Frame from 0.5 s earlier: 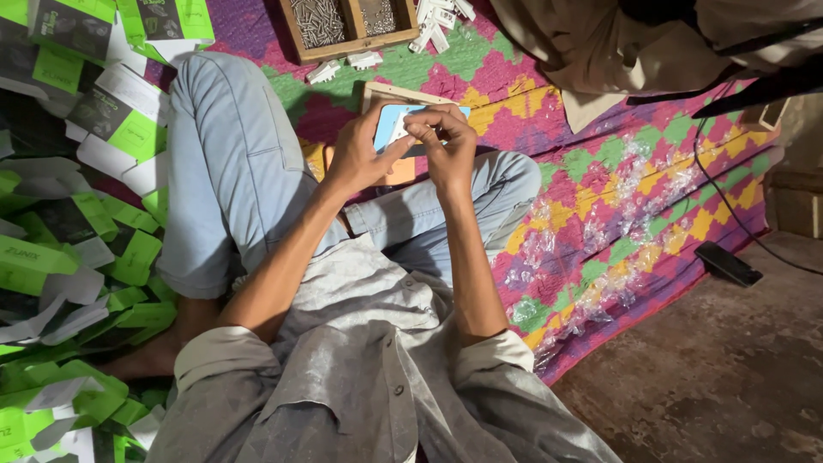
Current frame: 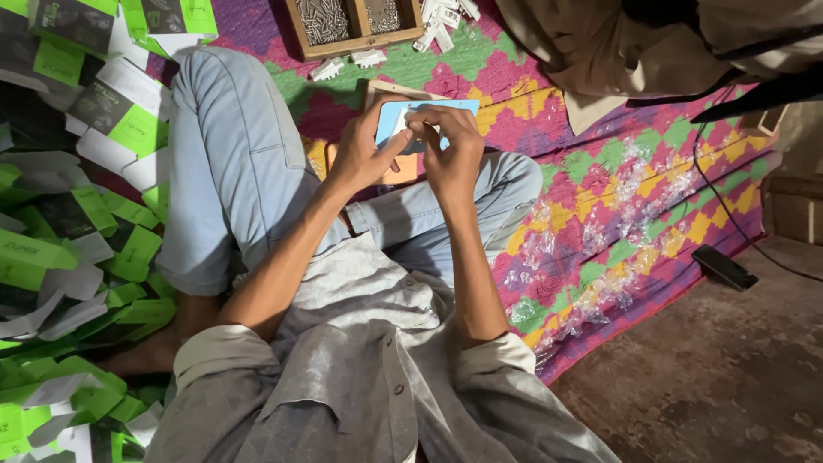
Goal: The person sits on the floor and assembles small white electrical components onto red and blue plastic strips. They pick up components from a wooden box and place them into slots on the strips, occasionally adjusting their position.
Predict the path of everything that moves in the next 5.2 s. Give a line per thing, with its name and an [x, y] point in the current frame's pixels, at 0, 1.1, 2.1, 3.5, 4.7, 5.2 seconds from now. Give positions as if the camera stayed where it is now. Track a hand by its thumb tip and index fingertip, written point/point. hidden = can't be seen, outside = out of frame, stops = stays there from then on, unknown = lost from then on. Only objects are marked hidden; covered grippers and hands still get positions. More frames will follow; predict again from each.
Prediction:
blue and cream switch plate: [427, 126] [420, 128] [452, 132] [294, 36] [313, 31] [334, 54]
white socket module: [406, 123] [409, 130] [417, 130] [323, 88] [336, 85] [349, 105]
left hand: [409, 134]/[409, 106] [409, 142]/[408, 113] [429, 168]/[410, 109] [263, 74]/[332, 55] [279, 65]/[348, 60] [301, 80]/[341, 59]
right hand: [420, 125]/[416, 114] [414, 122]/[440, 107] [501, 113]/[488, 122] outside [397, 38]/[398, 30] [379, 111]/[378, 93]

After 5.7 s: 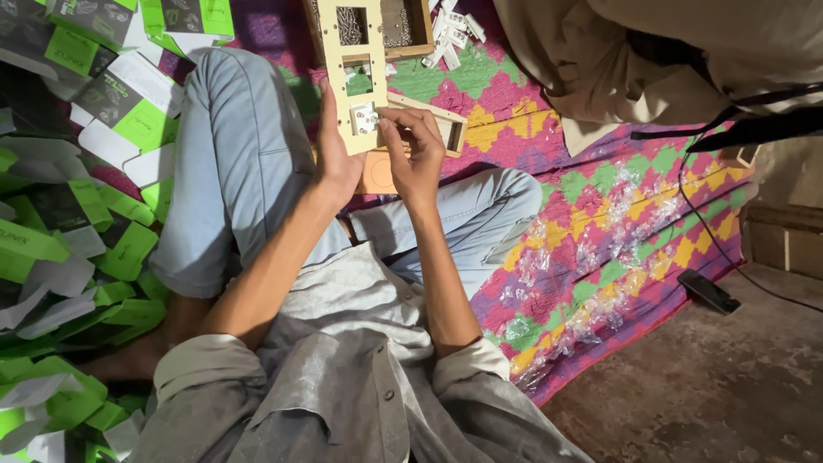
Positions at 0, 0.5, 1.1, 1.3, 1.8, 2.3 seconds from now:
right hand: [384, 124]/[382, 109] [385, 124]/[387, 112] [385, 124]/[388, 113] [386, 125]/[388, 112] [386, 122]/[392, 114] [383, 127]/[393, 123]

